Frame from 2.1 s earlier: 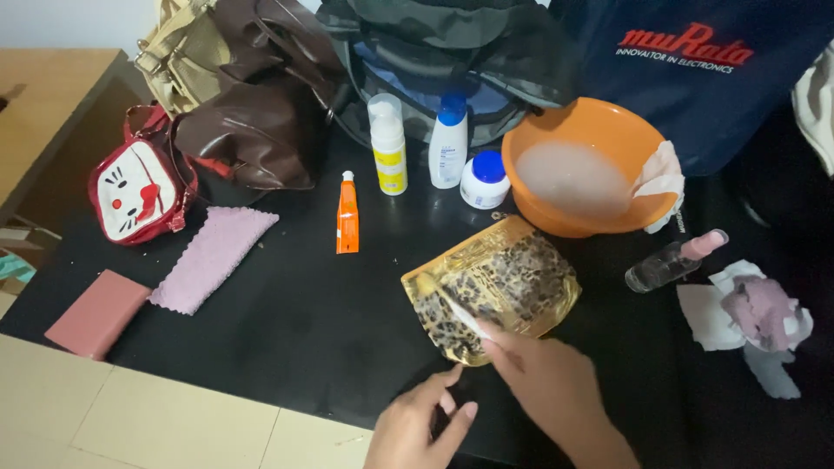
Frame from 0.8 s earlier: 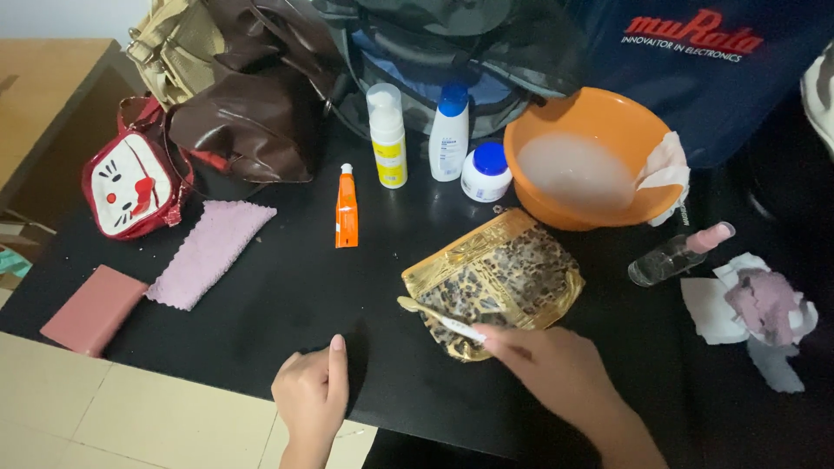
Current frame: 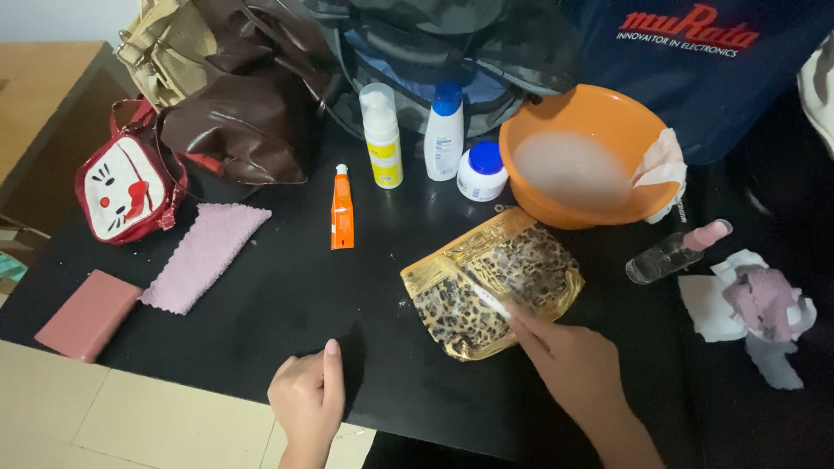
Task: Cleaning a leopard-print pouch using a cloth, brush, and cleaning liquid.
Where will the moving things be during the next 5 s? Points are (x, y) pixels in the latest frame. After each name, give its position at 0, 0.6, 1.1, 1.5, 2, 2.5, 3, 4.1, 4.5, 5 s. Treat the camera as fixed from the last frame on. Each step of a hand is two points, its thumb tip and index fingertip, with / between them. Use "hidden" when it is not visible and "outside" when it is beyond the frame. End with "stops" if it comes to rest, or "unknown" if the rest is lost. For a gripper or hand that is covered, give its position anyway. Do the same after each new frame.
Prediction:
white toothbrush: (485, 294) (516, 279) (518, 270) (562, 270) (590, 320) (575, 361) (541, 393) (598, 332) (585, 317) (568, 312)
right hand: (518, 331)/(510, 306) (542, 318)/(530, 293) (548, 305)/(536, 278) (591, 313)/(587, 287) (631, 365)/(612, 339) (610, 413)/(593, 392) (591, 447)/(569, 408) (655, 383)/(634, 347) (630, 346)/(611, 327) (604, 340)/(583, 311)

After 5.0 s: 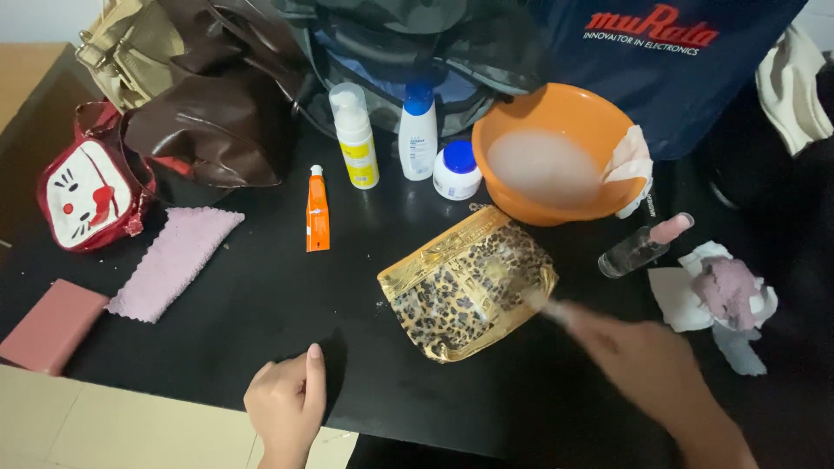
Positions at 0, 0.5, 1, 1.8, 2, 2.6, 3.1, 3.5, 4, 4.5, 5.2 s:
white toothbrush: (545, 305) (505, 303) (510, 359) (541, 316) (549, 278) (492, 295) (452, 328) (502, 318) (513, 322) (520, 362) (525, 326)
right hand: (580, 331)/(560, 303) (547, 332)/(527, 310) (552, 391)/(530, 369) (575, 357)/(561, 328) (568, 317)/(564, 293) (508, 324)/(515, 340) (477, 359)/(492, 388) (530, 343)/(523, 330) (556, 351)/(541, 333) (563, 395)/(547, 377) (557, 368)/(554, 370)

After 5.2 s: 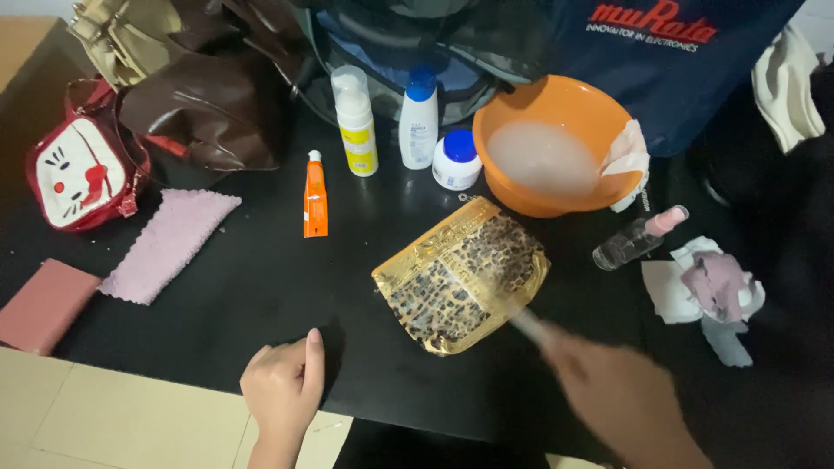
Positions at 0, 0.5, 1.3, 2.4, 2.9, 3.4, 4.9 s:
white toothbrush: (519, 315) (551, 297) (504, 313) (583, 183) (591, 175) (612, 174) (720, 94)
right hand: (550, 357)/(546, 358) (578, 329)/(568, 312) (534, 321)/(521, 311) (591, 169)/(586, 204) (593, 174)/(578, 200) (609, 180)/(605, 171) (755, 104)/(737, 94)

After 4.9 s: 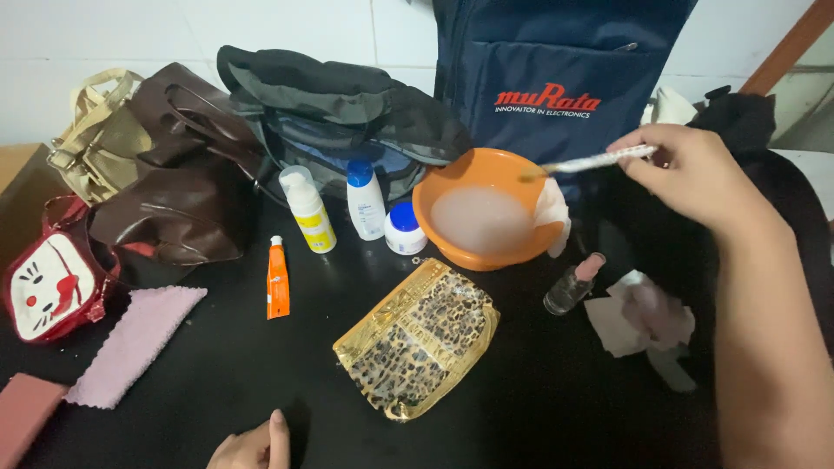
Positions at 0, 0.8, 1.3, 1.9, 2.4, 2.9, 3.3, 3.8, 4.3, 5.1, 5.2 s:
white toothbrush: (589, 162) (584, 174) (676, 332) (648, 379) stops
clear spray bottle with pink nozzle: (573, 284) (573, 284) (573, 284) (573, 284) (573, 284) (573, 284) (565, 282) (426, 445) (468, 450) (520, 373) (520, 364)
small clear bottle cap: (596, 262) (596, 262) (596, 262) (596, 262) (596, 262) (596, 262) (582, 265) hidden hidden (283, 386) (280, 383)
left hand: (284, 412)/(272, 466) (279, 415)/(272, 468) (276, 411)/(286, 456) (281, 416)/(268, 468) (279, 415)/(279, 457) (291, 418)/(272, 457) (289, 426)/(262, 403) (411, 391)/(431, 367) (72, 406)/(128, 432) (289, 400)/(289, 373) (292, 401)/(284, 372)
right hand: (625, 163)/(611, 156) (624, 167)/(610, 160) (746, 350)/(730, 337) (687, 412)/(683, 396) unknown

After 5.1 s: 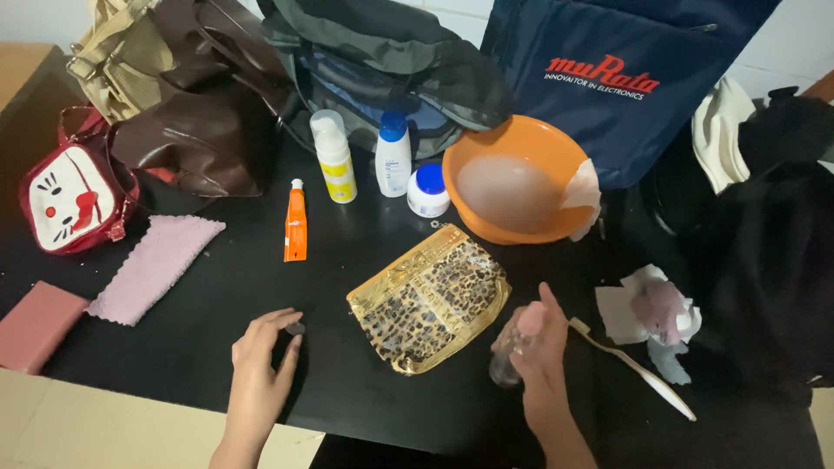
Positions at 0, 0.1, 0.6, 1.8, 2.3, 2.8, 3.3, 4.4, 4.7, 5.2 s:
clear spray bottle with pink nozzle: (517, 347) (520, 340) (512, 364) (431, 396) (275, 381) (313, 400) (327, 391) hidden hidden hidden
left hand: (297, 342)/(300, 318) (301, 344)/(296, 316) (352, 351)/(348, 324) (437, 432)/(409, 331) (284, 366)/(285, 344) (315, 361)/(303, 323) (322, 338)/(327, 316) (369, 295)/(363, 292) (376, 281)/(370, 276) (395, 291)/(381, 285)
right hand: (506, 320)/(551, 289) (506, 338)/(527, 300) (474, 354)/(502, 332) (526, 375)/(487, 356) (537, 337)/(462, 297) (552, 360)/(493, 348) (529, 380)/(524, 366) (550, 370)/(518, 375) stops

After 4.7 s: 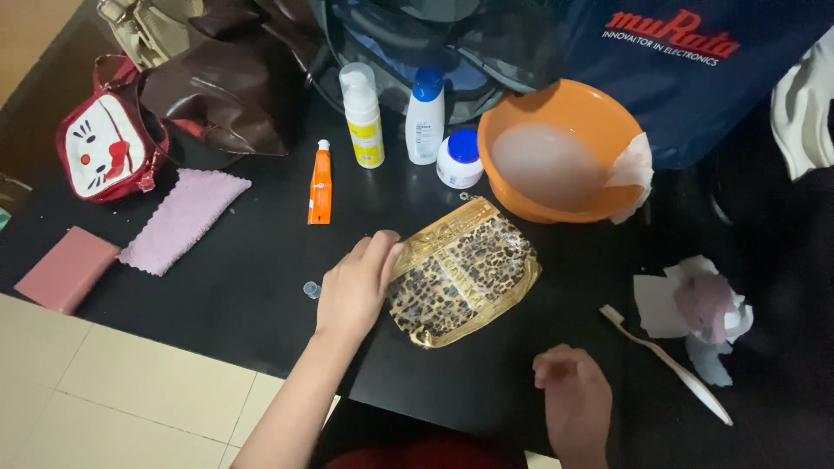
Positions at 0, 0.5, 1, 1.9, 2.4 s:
left hand: (401, 251)/(394, 246) (419, 263)/(406, 256) (494, 234)/(481, 225) (486, 208)/(482, 185) (477, 209)/(463, 204)

